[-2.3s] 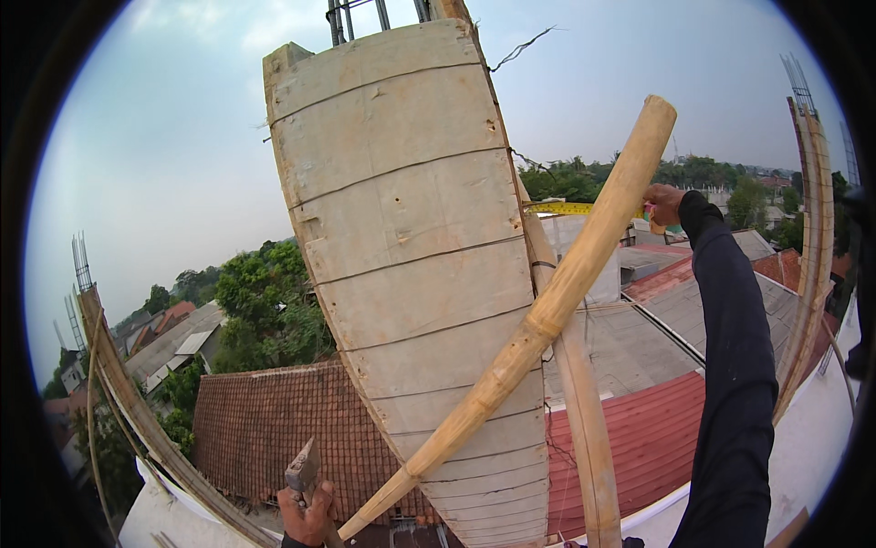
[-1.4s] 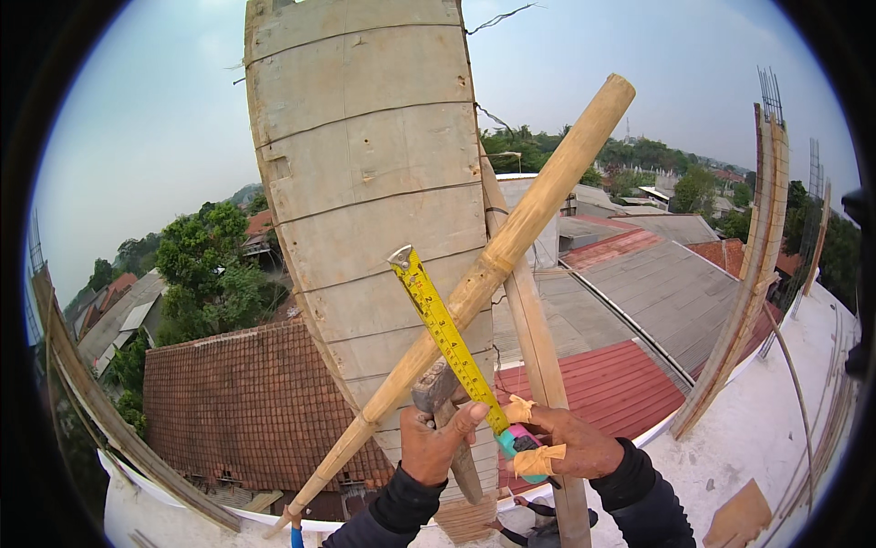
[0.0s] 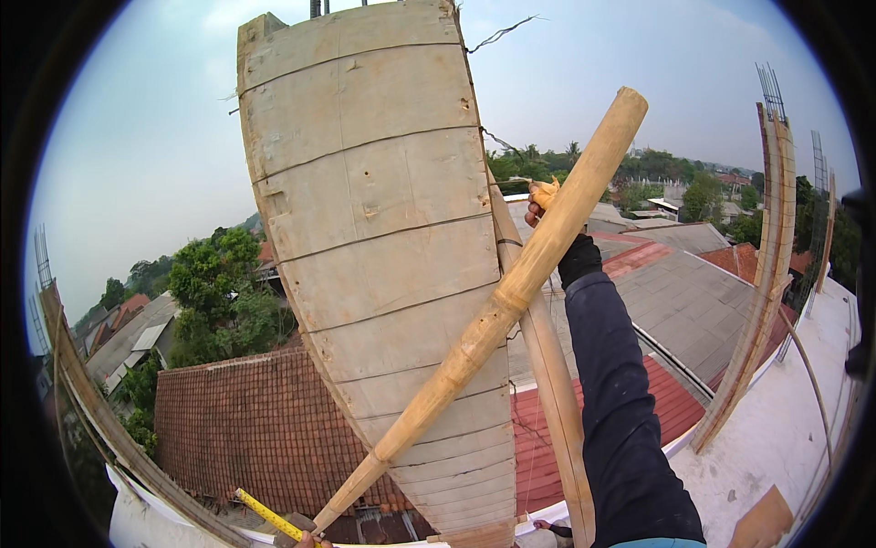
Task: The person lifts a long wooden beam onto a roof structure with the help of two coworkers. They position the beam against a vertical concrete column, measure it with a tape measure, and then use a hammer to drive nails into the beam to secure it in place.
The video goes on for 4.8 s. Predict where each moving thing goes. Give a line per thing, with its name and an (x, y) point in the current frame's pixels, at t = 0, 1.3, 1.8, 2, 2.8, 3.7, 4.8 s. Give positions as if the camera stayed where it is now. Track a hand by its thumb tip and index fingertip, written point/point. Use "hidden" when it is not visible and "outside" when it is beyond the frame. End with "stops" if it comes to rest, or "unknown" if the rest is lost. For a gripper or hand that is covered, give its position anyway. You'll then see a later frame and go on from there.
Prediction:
pink and teal tape measure with yellow blade: (281, 522) (290, 518) (297, 519) (293, 524) (313, 518) (298, 522) (299, 524)
left hand: (315, 537)/(321, 538) (334, 547)/(336, 545) stops
right hand: (557, 182)/(535, 184) (549, 183)/(527, 184) (544, 183)/(529, 186) (531, 188)/(531, 191) (549, 181)/(527, 180) (541, 190)/(527, 175) (538, 182)/(528, 177)

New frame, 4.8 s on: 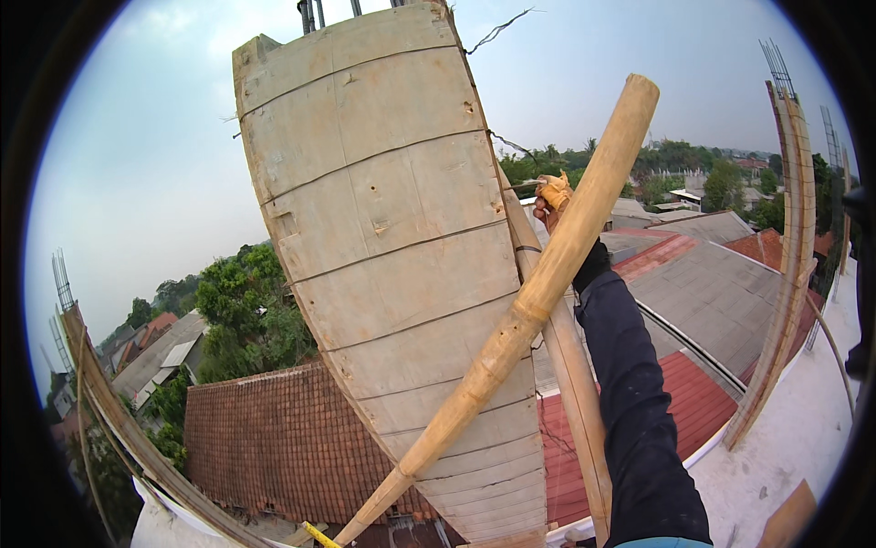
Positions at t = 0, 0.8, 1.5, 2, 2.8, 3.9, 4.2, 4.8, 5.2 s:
pink and teal tape measure with yellow blade: (323, 537) (325, 541) outside outside (723, 298) (642, 196) stops
hatchet-style hammer with wooden handle: hidden hidden (358, 518) outside (367, 542) hidden hidden hidden hidden
left hand: outside outside (384, 520)/(394, 522) (460, 542)/outside (386, 545)/outside outside outside outside outside
right hand: (555, 183)/(544, 179) (565, 185)/(544, 187) outside/(443, 515) outside (713, 313)/(703, 273) (642, 200)/(622, 191) (643, 199)/(622, 189) (638, 194)/(615, 183) (641, 192)/(621, 182)

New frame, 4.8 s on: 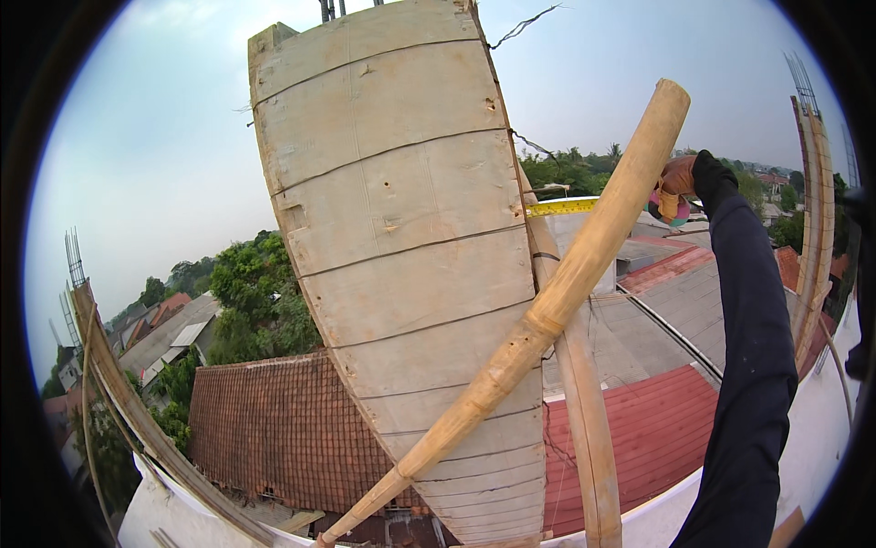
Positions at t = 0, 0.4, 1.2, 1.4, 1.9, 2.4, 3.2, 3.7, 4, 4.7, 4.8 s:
pink and teal tape measure with yellow blade: (668, 205) (670, 204) (667, 208) (666, 219) (732, 297) outside outside outside outside outside outside
right hand: (661, 204)/(638, 192) (665, 203)/(645, 191) (659, 207)/(641, 197) (653, 219)/(635, 209) (751, 266)/(731, 257) outside/(657, 536) outside outside outside outside outside

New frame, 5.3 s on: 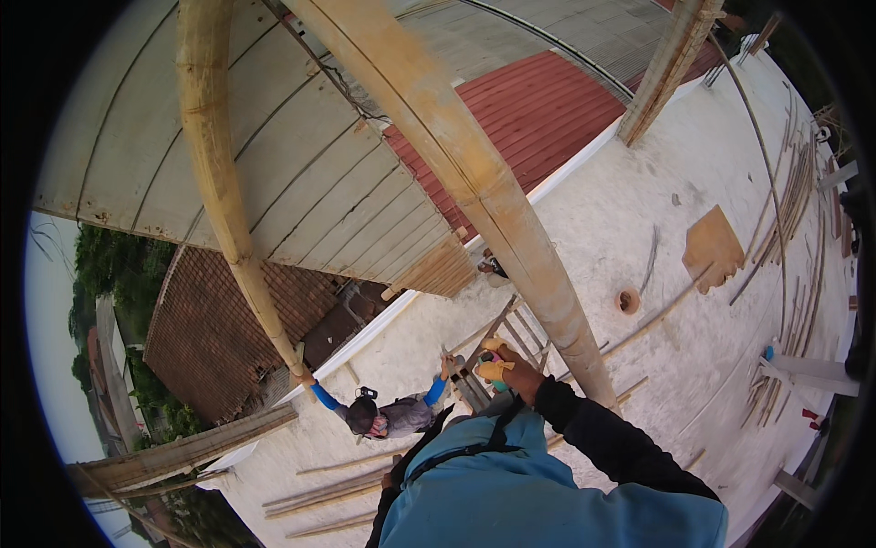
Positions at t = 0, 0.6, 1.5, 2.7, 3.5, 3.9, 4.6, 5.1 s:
pink and teal tape measure with yellow blade: (494, 367) (489, 366) (484, 360) hidden (452, 411) hidden hidden hidden
hatchet-style hammer with wooden handle: (379, 461) (394, 466) (435, 470) (438, 502) (390, 463) (363, 430) (387, 379) (375, 382)
small bunch of metal nails: hidden hidden hidden hidden hidden hidden (354, 429) (335, 419)
left hand: (409, 467)/(399, 472) (411, 466)/(399, 472) (445, 467)/(441, 475) (445, 498)/(451, 506) (392, 447)/(402, 455) (344, 408)/(366, 409) (333, 421)/(356, 408) (310, 407)/(327, 393)
right hand: (481, 368)/(480, 347) (481, 366)/(477, 352) (485, 340)/(480, 343) (497, 419)/(485, 420) (435, 463)/(425, 449) (383, 446)/(377, 457) (394, 421)/(388, 400) (382, 424)/(374, 400)

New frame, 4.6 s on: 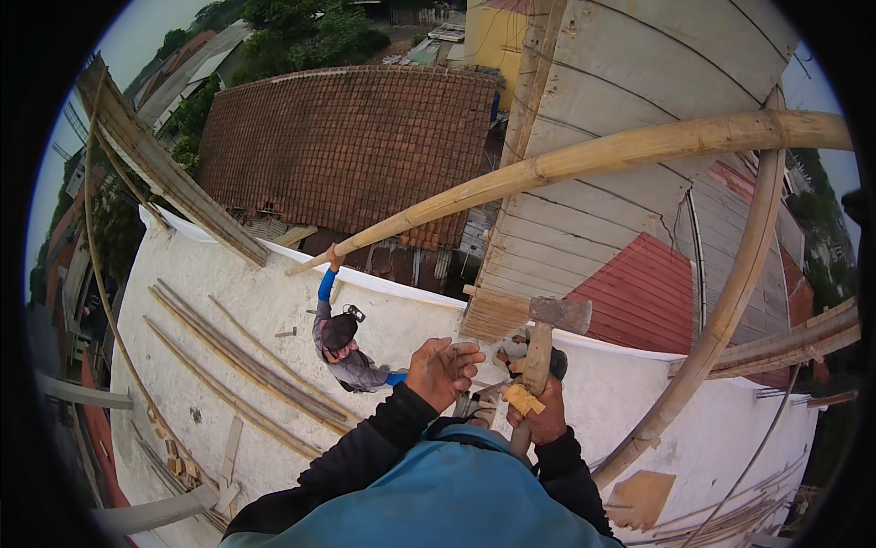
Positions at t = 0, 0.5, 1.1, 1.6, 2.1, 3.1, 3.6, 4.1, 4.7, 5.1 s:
hatchet-style hammer with wooden handle: (539, 359) (537, 353) (525, 349) (572, 329) (730, 264) (786, 205) (783, 209) (681, 316) (624, 340) (621, 310)
small bunch of metal nails: (450, 360) (473, 343) (464, 349) (500, 327) (503, 269) (460, 245) (462, 247) (471, 241) (487, 232) (497, 227)
left hand: (444, 338)/(472, 349) (465, 314)/(495, 322) (432, 307)/(470, 323) (492, 333)/(504, 326) (513, 274)/(515, 289) (478, 246)/(475, 247) (481, 241)/(478, 235) (488, 231)/(488, 232) (491, 218)/(489, 214) (501, 205)/(497, 197)
right hand: (507, 388)/(514, 371) (504, 382)/(512, 362) (498, 375)/(498, 361) (528, 367)/(537, 344) (692, 290)/(706, 278) (767, 228)/(771, 227) (764, 227)/(767, 227) (657, 340)/(666, 328) (602, 364)/(612, 352) (604, 339)/(622, 320)

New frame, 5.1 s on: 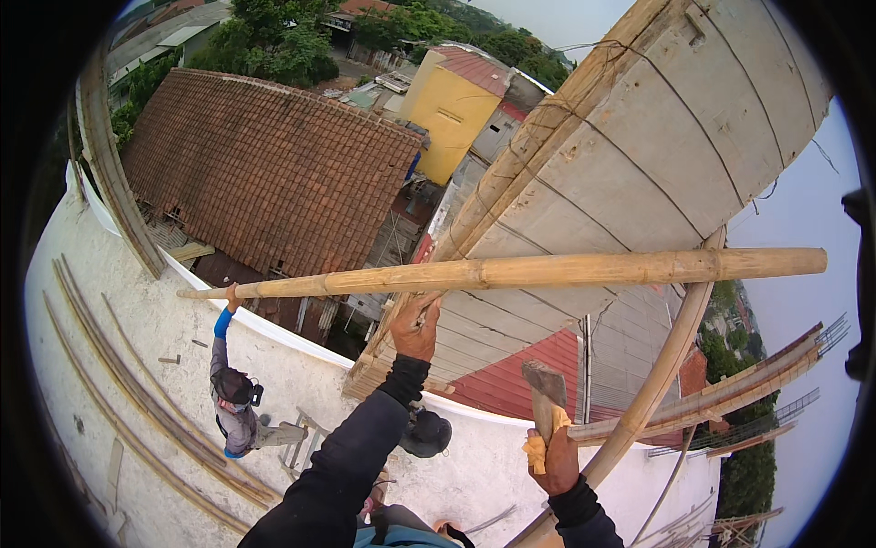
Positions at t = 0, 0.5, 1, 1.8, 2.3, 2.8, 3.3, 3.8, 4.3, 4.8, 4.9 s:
hatchet-style hammer with wooden handle: (545, 411) (511, 362) (488, 365) (489, 362) (467, 372) (470, 342) (430, 350) (418, 356) (411, 355) (428, 326) (419, 340)
small bunch of metal nails: (430, 323) (442, 317) (453, 321) (441, 302) (433, 288) (435, 285) hidden hidden hidden hidden hidden
left hand: (438, 301)/(435, 292) (454, 302)/(449, 293) (464, 303)/(459, 290) (449, 295)/(450, 283) (446, 287)/(449, 280) (446, 283)/(450, 278) (442, 279)/(449, 275) (439, 284)/(449, 276) stops
right hand: (528, 436)/(545, 420) (536, 391)/(544, 376) (528, 376)/(524, 357) (465, 389)/(477, 384) (448, 386)/(462, 375) (446, 356)/(460, 344) (432, 355)/(448, 338) (438, 363)/(452, 349) (435, 367)/(451, 350) (448, 356)/(460, 343) (441, 366)/(452, 353)

